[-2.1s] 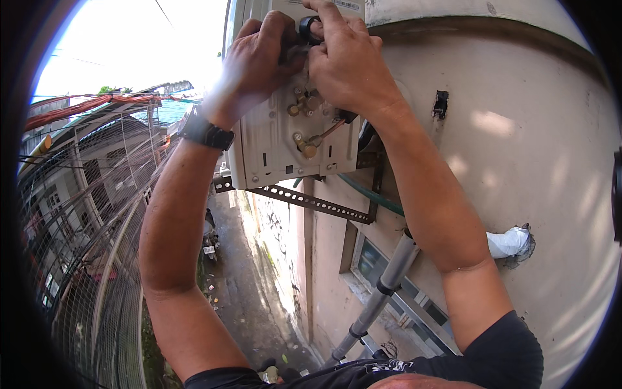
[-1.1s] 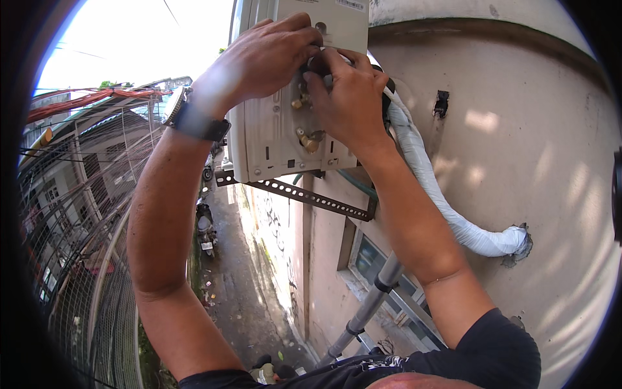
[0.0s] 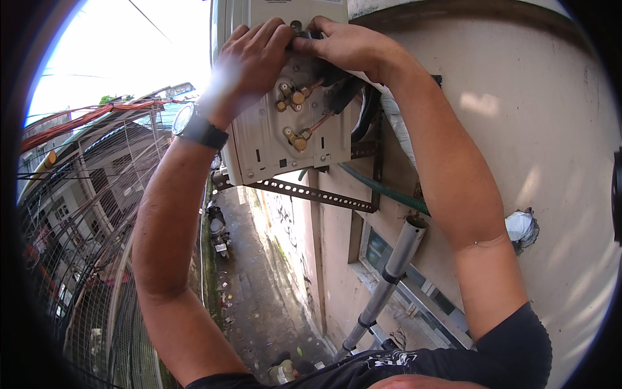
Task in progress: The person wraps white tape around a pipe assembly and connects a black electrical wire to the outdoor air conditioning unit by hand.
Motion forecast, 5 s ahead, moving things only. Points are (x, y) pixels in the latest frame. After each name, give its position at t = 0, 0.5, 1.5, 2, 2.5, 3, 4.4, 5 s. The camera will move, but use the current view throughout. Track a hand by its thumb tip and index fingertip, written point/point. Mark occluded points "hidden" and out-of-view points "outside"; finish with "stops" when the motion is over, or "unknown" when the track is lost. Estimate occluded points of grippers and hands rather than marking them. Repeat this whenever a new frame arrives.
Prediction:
black electrical tape roll: (302, 37) (267, 42) (278, 44) (282, 48) hidden hidden (288, 64) (322, 193)
white-wrapped electrical cable: hidden hidden (369, 79) (365, 80) (379, 83) (372, 81) (347, 70) (350, 73)
left hand: (287, 50)/(288, 35) (266, 50)/(251, 18) (278, 50)/(285, 41) (270, 55)/(290, 36) (285, 49)/(291, 32) (280, 55)/(277, 33) (285, 48)/(291, 43) (280, 52)/(286, 41)
right hand: (291, 43)/(299, 36) (278, 54)/(267, 32) (272, 80)/(282, 66) (269, 75)/(281, 66) (303, 56)/(311, 31) (301, 77)/(307, 19) (272, 69)/(280, 65) (319, 211)/(324, 200)

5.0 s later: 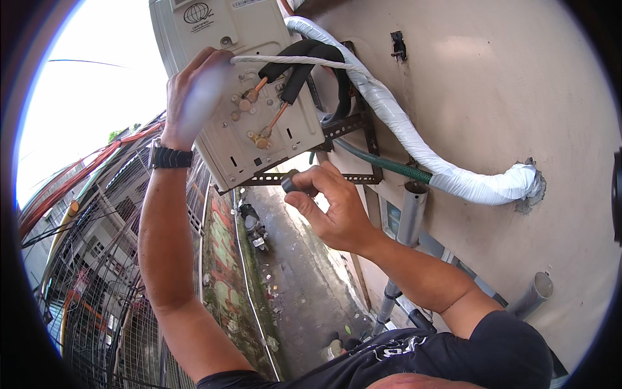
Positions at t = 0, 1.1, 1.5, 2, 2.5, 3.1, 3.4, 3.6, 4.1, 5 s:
black electrical tape roll: (290, 182) (450, 316) (457, 316) (460, 304) (474, 294) (482, 292) stops
white-wrapped electrical cable: (296, 60) (315, 46) (312, 45) (287, 42) stops
left hand: (227, 66)/(230, 53) (264, 37)/(251, 29) (275, 31)/(266, 29) (336, 99)/(336, 92) (375, 194)/(373, 190) (362, 106)/(371, 101) (359, 85)/(366, 79) (359, 80)/(365, 73) (364, 75)/(372, 66) (356, 75)/(365, 64)
right hand: (288, 199)/(296, 187) (446, 327)/(453, 320) (454, 327)/(460, 319) (461, 312)/(463, 309) (472, 303)/(473, 300) (478, 300)/(482, 298) (479, 299)/(483, 297) (478, 299)/(483, 298) (471, 298)/(476, 296) (472, 298)/(478, 296)

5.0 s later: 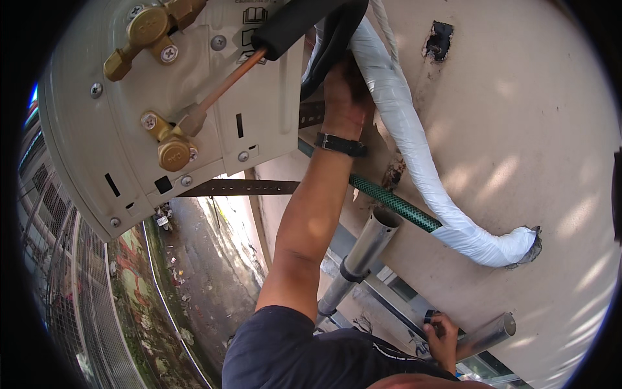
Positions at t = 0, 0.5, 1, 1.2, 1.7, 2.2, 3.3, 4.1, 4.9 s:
left hand: (342, 50)/(358, 41) (333, 73)/(313, 57) (348, 47)/(328, 30) (347, 29)/(329, 24) (312, 104)/(302, 88) (245, 174)/(241, 168) (296, 99)/(294, 81) (294, 99)/(293, 81) (270, 107)/(267, 99)

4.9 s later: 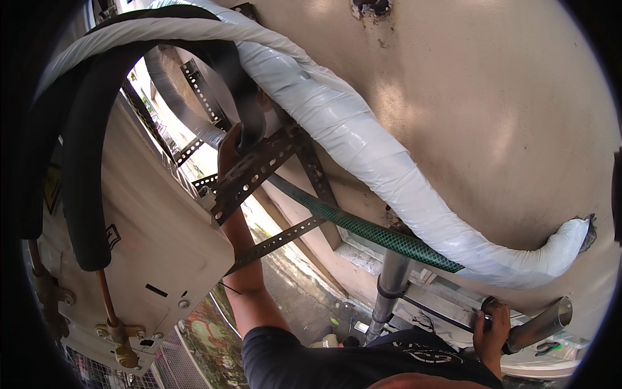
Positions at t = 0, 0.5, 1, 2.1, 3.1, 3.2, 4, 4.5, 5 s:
black electrical tape roll: (489, 305) (490, 304) (490, 306) (483, 310) (484, 309) (483, 308) (478, 308) (444, 309) (441, 312)
left hand: (242, 153)/(236, 146) (318, 256)/(317, 240) (297, 125)/(283, 101) (265, 63)/(297, 66) (422, 292)/(414, 281) (430, 302)/(427, 294) (441, 317)/(441, 303) (437, 322)/(438, 307) (436, 325)/(438, 312)
right hand: (483, 315)/(488, 312) (484, 313)/(490, 310) (483, 317)/(489, 313) (479, 322)/(486, 318) (481, 325)/(485, 315) (480, 325)/(484, 314) (477, 320)/(482, 312) (448, 320)/(450, 311) (445, 323)/(446, 316)

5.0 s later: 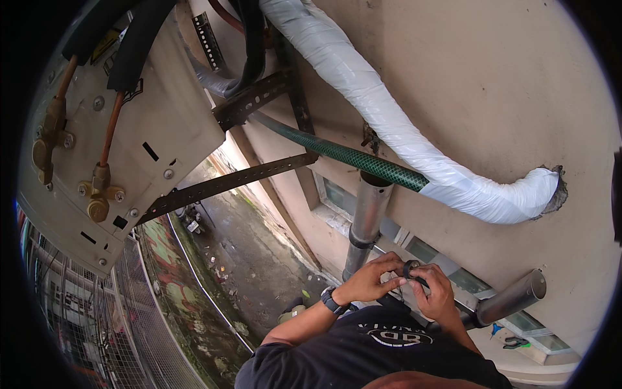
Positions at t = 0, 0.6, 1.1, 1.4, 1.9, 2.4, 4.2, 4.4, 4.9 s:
left hand: (405, 283)/(408, 270) (410, 281)/(410, 267) (408, 279)/(411, 268) (399, 273)/(405, 262) (247, 16)/outside (278, 33)/(257, 25) (316, 303)/(309, 298) (318, 326)/(311, 323) (302, 307)/(296, 306)
right hand: (414, 282)/(415, 272) (420, 279)/(422, 269) (420, 277)/(424, 265) (421, 278)/(425, 266) (422, 276)/(425, 263) (419, 276)/(422, 264) (437, 286)/(442, 266) stops

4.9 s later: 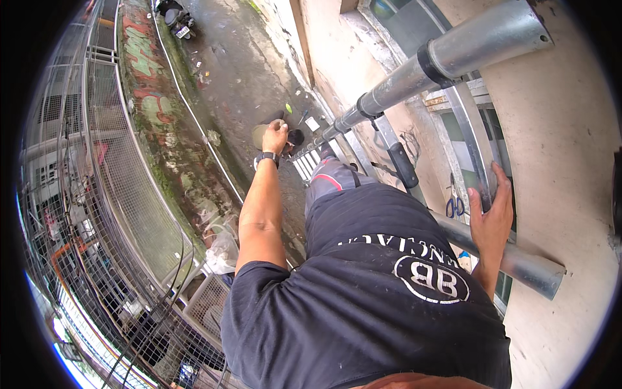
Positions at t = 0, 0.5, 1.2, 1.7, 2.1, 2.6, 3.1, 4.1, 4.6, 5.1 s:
left hand: (286, 124)/(278, 122) (325, 108)/(324, 102) outside (438, 232)/(425, 230) (432, 237)/(419, 235) (431, 236)/(419, 235) (445, 226)/(432, 227) outside outside/(441, 12) outside
right hand: (476, 188)/(496, 166) (478, 187)/(496, 167) (414, 241)/(401, 232) (335, 192)/(334, 190) (327, 184)/(326, 183) (331, 191)/(332, 191) (329, 189)/(329, 193) (389, 171)/(394, 174) (427, 205)/(429, 192) (508, 311)/(524, 294)

